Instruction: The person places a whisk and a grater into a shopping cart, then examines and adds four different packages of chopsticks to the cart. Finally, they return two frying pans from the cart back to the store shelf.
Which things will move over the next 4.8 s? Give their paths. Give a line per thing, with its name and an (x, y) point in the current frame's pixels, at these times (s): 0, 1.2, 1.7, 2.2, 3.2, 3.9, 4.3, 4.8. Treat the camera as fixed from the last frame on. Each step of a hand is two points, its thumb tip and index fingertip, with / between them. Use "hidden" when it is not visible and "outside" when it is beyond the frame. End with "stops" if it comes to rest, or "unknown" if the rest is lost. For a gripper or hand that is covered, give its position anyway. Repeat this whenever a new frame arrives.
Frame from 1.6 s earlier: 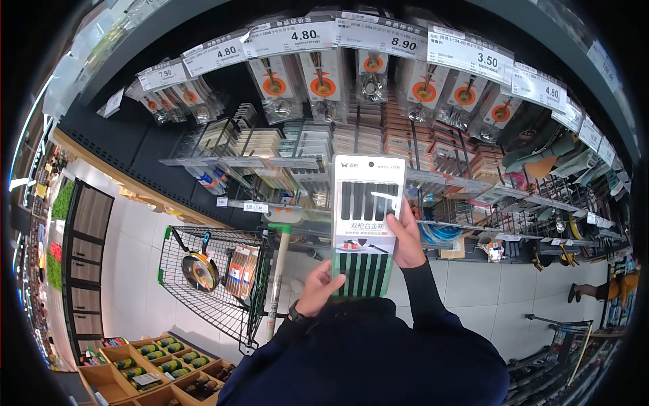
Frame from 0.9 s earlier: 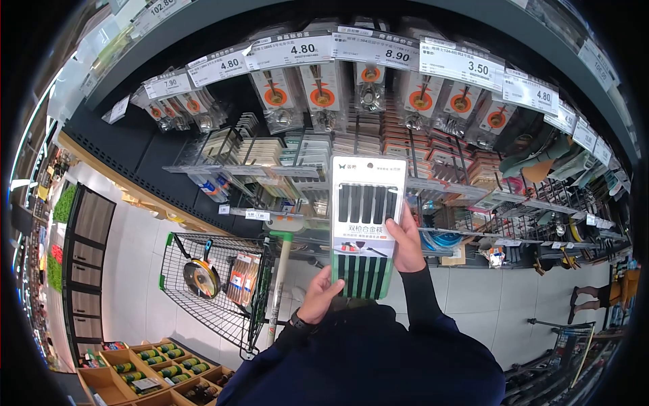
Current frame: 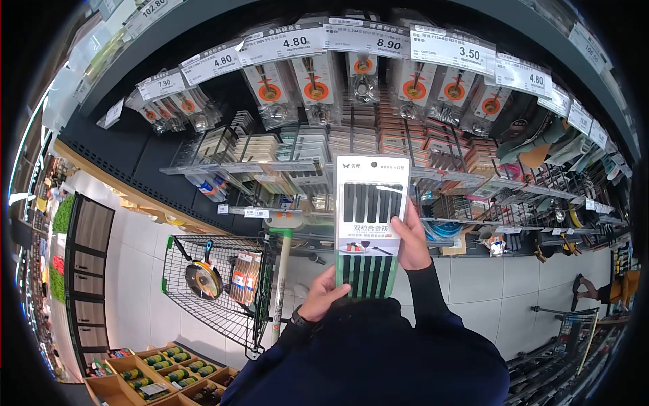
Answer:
pack of black chopsticks: (370, 226) (371, 244) (361, 239) (370, 222) (382, 220) (361, 196) (360, 196) (352, 200)
right hand: (392, 218)/(391, 190) (394, 232)/(393, 206) (375, 235)/(398, 196) (399, 233)/(360, 194) (404, 201)/(394, 192) (378, 203)/(370, 184) (378, 209)/(371, 191) (367, 213)/(369, 189)

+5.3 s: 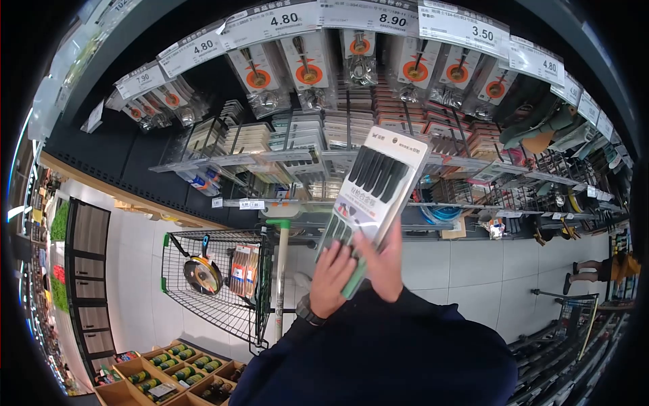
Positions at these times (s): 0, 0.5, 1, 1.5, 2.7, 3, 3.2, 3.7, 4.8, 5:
pack of black chopsticks: (369, 205) (377, 215) (340, 243) (256, 263) (233, 274) (245, 268) (249, 266) (231, 267) (199, 273) (199, 273)
wire shopping cart with green trim: (222, 279) (222, 279) (222, 279) (222, 279) (198, 274) (198, 268) (198, 264) (192, 266) (194, 275) (183, 276)
left hand: (347, 273)/(354, 255) (327, 278)/(309, 240) (325, 263)/(328, 252) (254, 285)/(256, 282) (245, 283)/(242, 285) (250, 274)/(248, 274) (253, 273)/(251, 271) (243, 282)/(239, 279) (249, 296)/(218, 288) (241, 294)/(212, 288)
right hand: (358, 232)/(376, 201) (385, 225)/(384, 209) (352, 254)/(349, 242) (296, 273)/(283, 258) (255, 242)/(253, 240) (255, 240)/(254, 239) (256, 240)/(254, 239) (251, 239)/(248, 237) (232, 245)/(231, 244) (266, 220)/(261, 215)

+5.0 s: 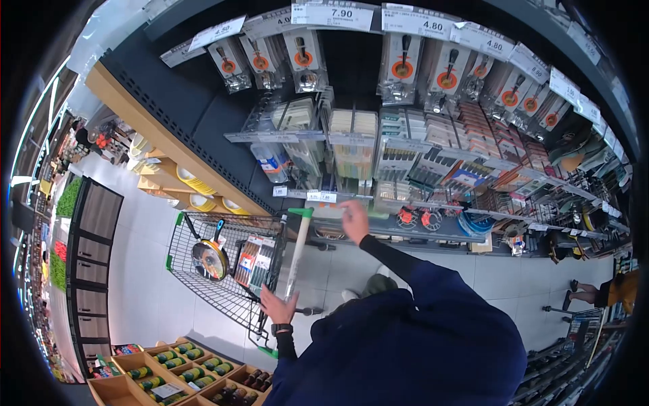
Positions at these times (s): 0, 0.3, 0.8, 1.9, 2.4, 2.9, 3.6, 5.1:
pack of pastel multicolored chopsticks: (351, 160) (351, 160) (354, 161) (342, 239) (336, 234) (359, 224) (360, 222) (368, 207)
left hand: (297, 293)/(262, 285) (287, 293)/(253, 285) (283, 287)/(256, 281) (329, 272)/(328, 260) (322, 278)/(321, 265) (334, 280)/(337, 272) (336, 282)/(336, 269) (332, 264)/(336, 252)
right hand: (346, 213)/(343, 206) (381, 168)/(380, 149) (370, 155)/(378, 141) (354, 235)/(346, 226) (348, 256)/(339, 240) (371, 249)/(363, 230) (374, 245)/(366, 228) (376, 223)/(370, 207)

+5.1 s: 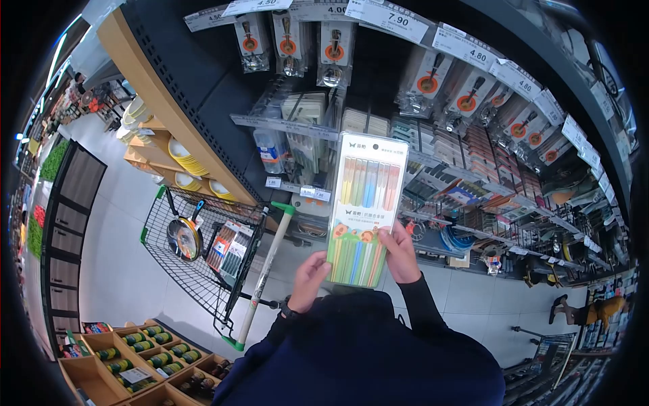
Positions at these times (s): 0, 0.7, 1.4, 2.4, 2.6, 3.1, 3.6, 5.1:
pack of pastel multicolored chopsticks: (366, 211) (372, 191) (369, 197) (329, 230) (319, 235) (285, 231) (251, 248) (228, 247)
left hand: (329, 265)/(334, 253) (354, 233)/(353, 230) (357, 217)/(362, 218) (324, 249)/(336, 285) (308, 257)/(321, 292) (246, 238)/(259, 245) (205, 275)/(208, 261) (217, 266)/(221, 267)
right hand: (382, 230)/(376, 213) (400, 207)/(391, 193) (406, 216)/(394, 202) (342, 241)/(344, 216) (328, 249)/(332, 223) (279, 254)/(283, 225) (249, 250)/(249, 241) (248, 267)/(246, 265)

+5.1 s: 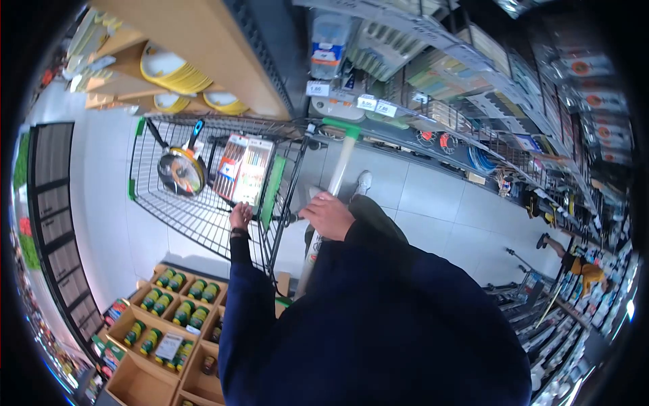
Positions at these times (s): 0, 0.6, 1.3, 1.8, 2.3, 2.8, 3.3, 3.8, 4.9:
pack of stainless steel chopsticks: (385, 49) (385, 49) (385, 49) (385, 49) (389, 56) (395, 153) (448, 152) (462, 150) (489, 160)
wire shopping cart with green trim: (221, 185) (212, 182) (206, 177) (215, 184) stops
left hand: (239, 202)/(242, 200) (256, 217)/(259, 212) (248, 215)/(250, 211) (258, 218)/(253, 215) (315, 186)/(314, 178) (380, 192)/(376, 173) (437, 205)/(434, 185) (450, 208)/(447, 180) (473, 222)/(472, 199)
right hand: (311, 219)/(307, 216) (299, 221)/(297, 219) (285, 223)/(282, 220) (326, 179)/(322, 174) (400, 61)/(405, 54) (423, 152)/(416, 138) (481, 175)/(470, 146) (490, 188)/(476, 163) (510, 192)/(500, 170)

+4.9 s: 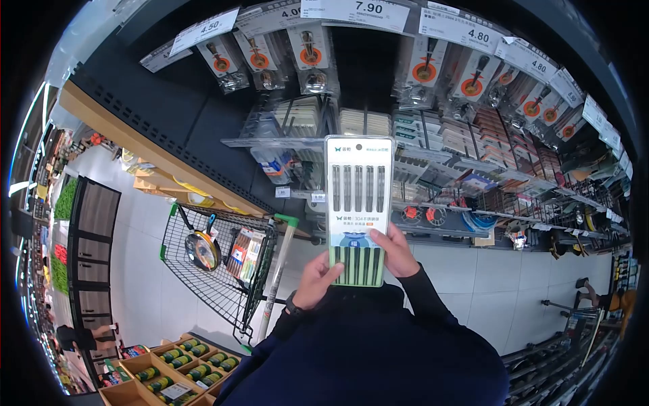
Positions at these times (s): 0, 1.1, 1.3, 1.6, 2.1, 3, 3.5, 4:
pack of stainless steel chopsticks: (358, 212) (356, 219) (356, 221) (351, 223) (329, 226) (265, 261) (238, 263) (251, 258)
left hand: (341, 265)/(347, 248) (353, 245)/(376, 282) (351, 245)/(378, 281) (340, 243)/(377, 277) (324, 248)/(354, 271) (235, 302)/(240, 294) (226, 277)/(226, 275) (236, 280)/(235, 282)
right hand: (371, 232)/(362, 217) (368, 233)/(364, 216) (367, 236)/(363, 217) (360, 236)/(355, 218) (337, 235)/(331, 214) (258, 269)/(254, 265) (254, 290)/(256, 286) (253, 291)/(254, 287)

